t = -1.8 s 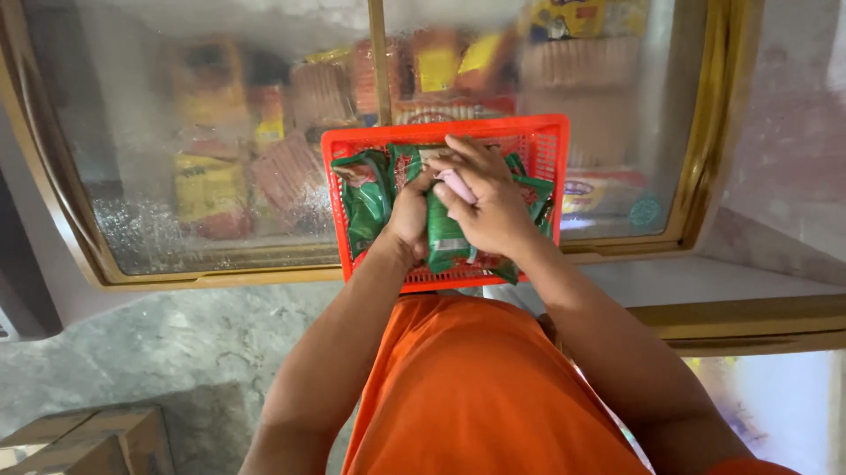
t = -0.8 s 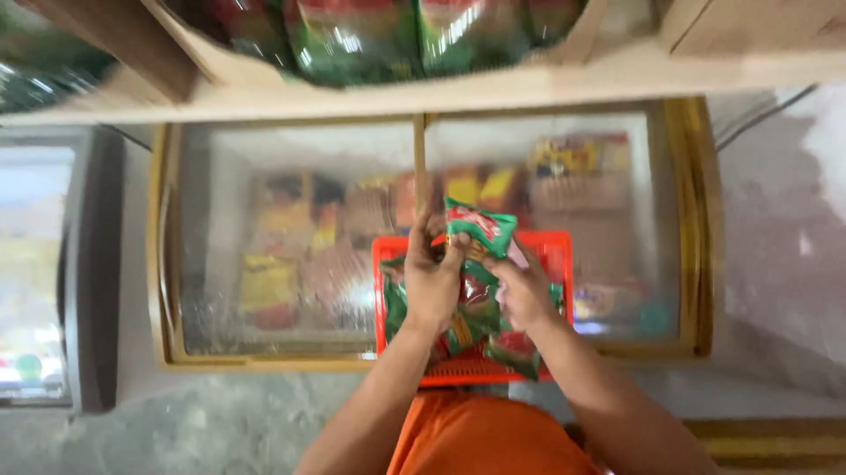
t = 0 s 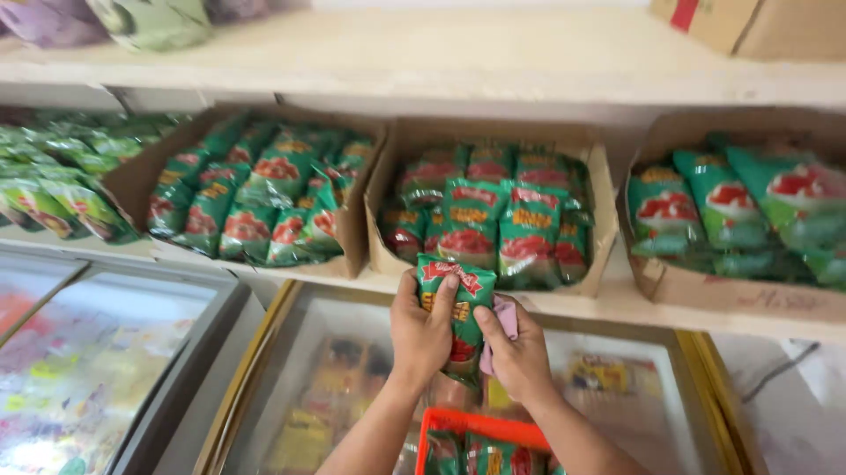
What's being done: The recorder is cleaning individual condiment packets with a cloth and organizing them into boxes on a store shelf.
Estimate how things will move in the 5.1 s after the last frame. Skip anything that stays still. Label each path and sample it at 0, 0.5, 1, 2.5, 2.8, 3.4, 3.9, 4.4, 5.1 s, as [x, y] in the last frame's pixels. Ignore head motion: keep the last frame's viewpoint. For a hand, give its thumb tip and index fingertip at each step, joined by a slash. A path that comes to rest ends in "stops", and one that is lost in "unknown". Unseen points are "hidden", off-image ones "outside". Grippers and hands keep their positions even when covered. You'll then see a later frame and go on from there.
pink cloth: [501, 325] [463, 298] [472, 334] outside [543, 465] [540, 474] [511, 421] [515, 408] [550, 410]
green chili sauce packet: [456, 314] [437, 212] [424, 234] [424, 253] stops
green chili sauce packet: hidden hidden hidden [517, 471] [509, 467] [508, 446] outside [500, 457] [515, 430]
left hand: [453, 278]/[443, 276] [435, 176]/[407, 166] [416, 202]/[396, 180] outside/[510, 441] [492, 468]/[497, 437] [478, 431]/[473, 417] [503, 451]/[513, 443] [486, 423]/[487, 418] [502, 392]/[516, 404]
right hand: [481, 312]/[474, 304] [457, 292]/[468, 257] [472, 332]/[471, 303] outside outside/[546, 451] [521, 448]/[530, 448] [510, 434]/[516, 402] [513, 440]/[515, 406] [529, 404]/[535, 396]

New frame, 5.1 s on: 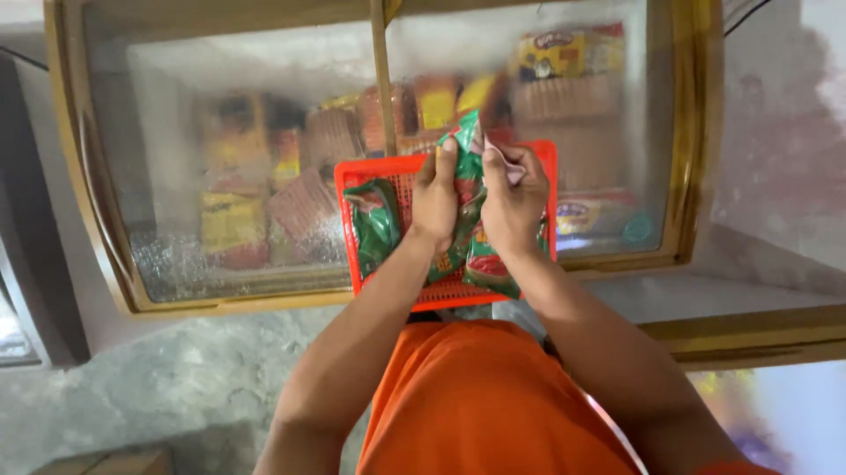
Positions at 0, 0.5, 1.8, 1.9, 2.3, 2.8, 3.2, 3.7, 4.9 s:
pink cloth: [508, 164] hidden [571, 26] [574, 36] [571, 47] [556, 40] [576, 95] [504, 218] [490, 191]
green chili sauce packet: [465, 185] [471, 159] outside outside outside outside outside outside outside
green chili sauce packet: [489, 267] [489, 267] [489, 267] [489, 267] [489, 267] [489, 267] [489, 267] [489, 267] [467, 256]
left hand: [446, 152]/[466, 160] [451, 151]/[446, 123] outside outside outside outside outside [492, 216]/[496, 196] [464, 231]/[471, 235]
right hand: [481, 162]/[488, 149] [499, 154]/[494, 139] [554, 63]/[576, 11] [552, 67]/[568, 16] [552, 69]/[566, 36] [545, 80]/[559, 39] [556, 119]/[577, 86] [496, 224]/[499, 201] [489, 204]/[490, 186]

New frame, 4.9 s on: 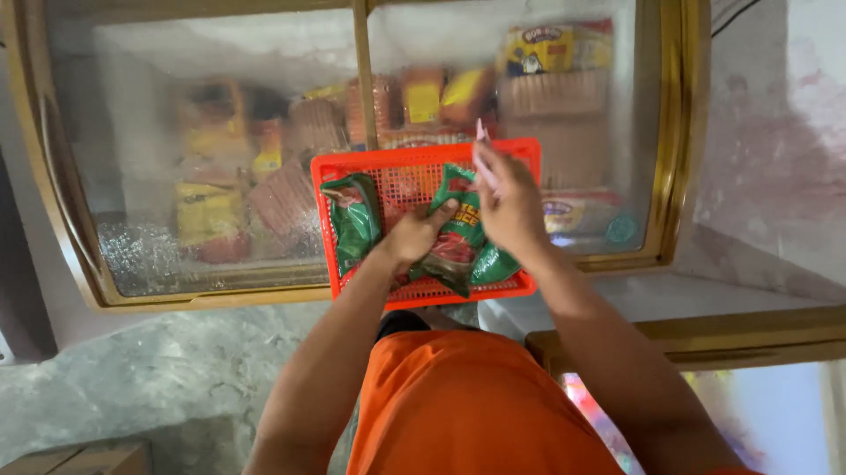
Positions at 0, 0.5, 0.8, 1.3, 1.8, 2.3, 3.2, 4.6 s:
pink cloth: [484, 158] [448, 185] [440, 213] [456, 211] [458, 207] [463, 230] [515, 185] outside
green chili sauce packet: [456, 231] [449, 213] [439, 192] [435, 224] [438, 221] [442, 199] [473, 211] hidden
left hand: [453, 203]/[460, 208] [445, 199]/[448, 215] [421, 190]/[429, 189] [392, 189]/[439, 185] [407, 194]/[436, 199] [429, 178]/[463, 191] [446, 162]/[453, 145] unknown
right hand: [482, 173]/[483, 153] [459, 206]/[441, 184] [462, 213]/[449, 198] [465, 210]/[456, 206] [430, 224]/[444, 199] [438, 220]/[450, 192] [474, 187]/[481, 145] outside

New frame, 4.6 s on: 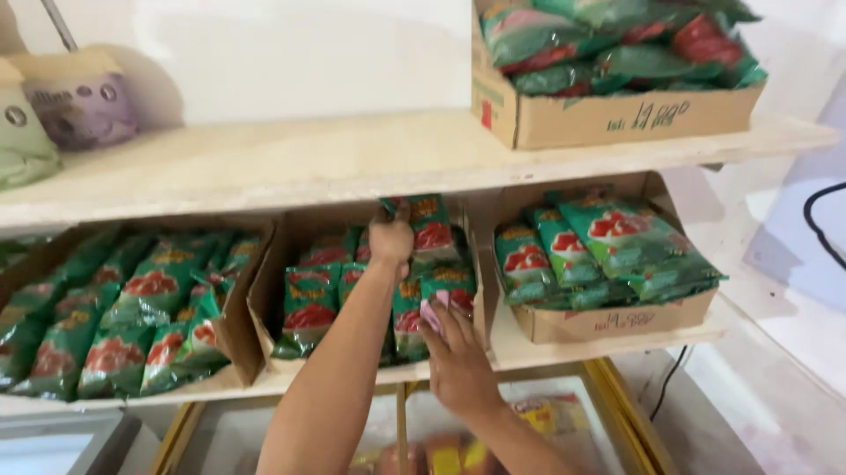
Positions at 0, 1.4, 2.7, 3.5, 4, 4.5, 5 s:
pink cloth: [434, 311] [439, 322] outside outside outside outside outside
left hand: [403, 203]/[400, 199] [457, 223]/[447, 212] outside outside outside outside outside
right hand: [433, 352]/[422, 320] [438, 361]/[428, 337] outside outside outside outside outside

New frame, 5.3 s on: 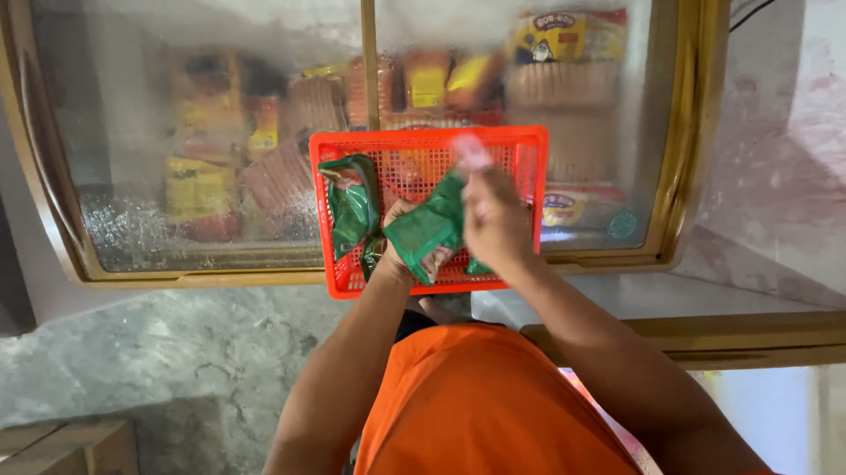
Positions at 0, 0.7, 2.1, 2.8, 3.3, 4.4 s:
pink cloth: [472, 154] [445, 179] [485, 214] [465, 104] outside outside
green chili sauce packet: [430, 228] [420, 235] [412, 160] outside hidden hidden
left hand: [412, 201]/[445, 204] [395, 186]/[443, 192] [404, 153]/[370, 76] unknown
right hand: [472, 195]/[461, 167] [457, 215]/[443, 190] [452, 241]/[465, 162] outside outside outside

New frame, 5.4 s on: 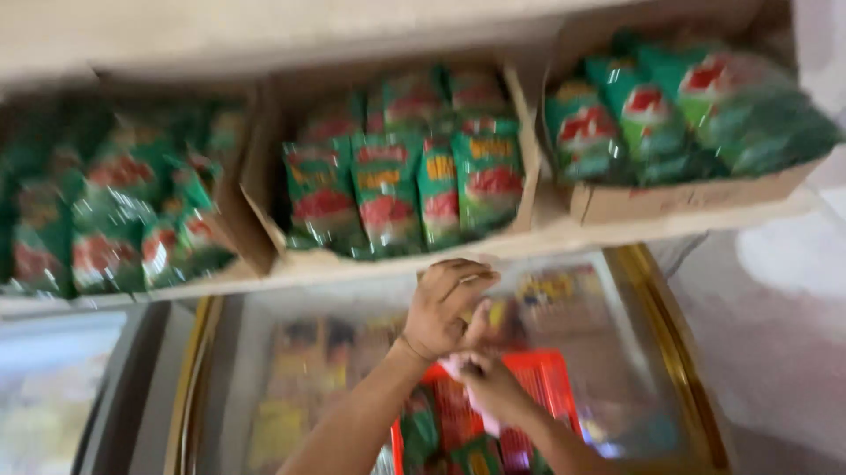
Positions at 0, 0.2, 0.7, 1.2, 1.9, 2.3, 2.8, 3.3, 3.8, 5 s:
pink cloth: [469, 383] [483, 410] [470, 414] [459, 369] [464, 348] [498, 336] [453, 350] [474, 325] [478, 334] [478, 359]
green chili sauce packet: [469, 459] [469, 459] [469, 459] [450, 414] [451, 383] [470, 376] [454, 379] [459, 336] [464, 378] [470, 396]
left hand: [486, 300]/[491, 277] [458, 343]/[463, 330] [438, 390]/[439, 381] [433, 369]/[463, 389] [427, 396]/[451, 371] [440, 377]/[458, 368] [438, 375]/[453, 378] [456, 365]/[455, 336] [463, 374]/[478, 370] [449, 378]/[478, 384]
right hand: [458, 365]/[449, 364] [462, 388]/[460, 389] [474, 444]/[473, 427] [460, 388]/[452, 378] [473, 349]/[466, 328] [480, 336]/[483, 331] [455, 359]/[446, 344] [473, 324]/[466, 319] [476, 339]/[470, 331] [471, 334]/[475, 338]

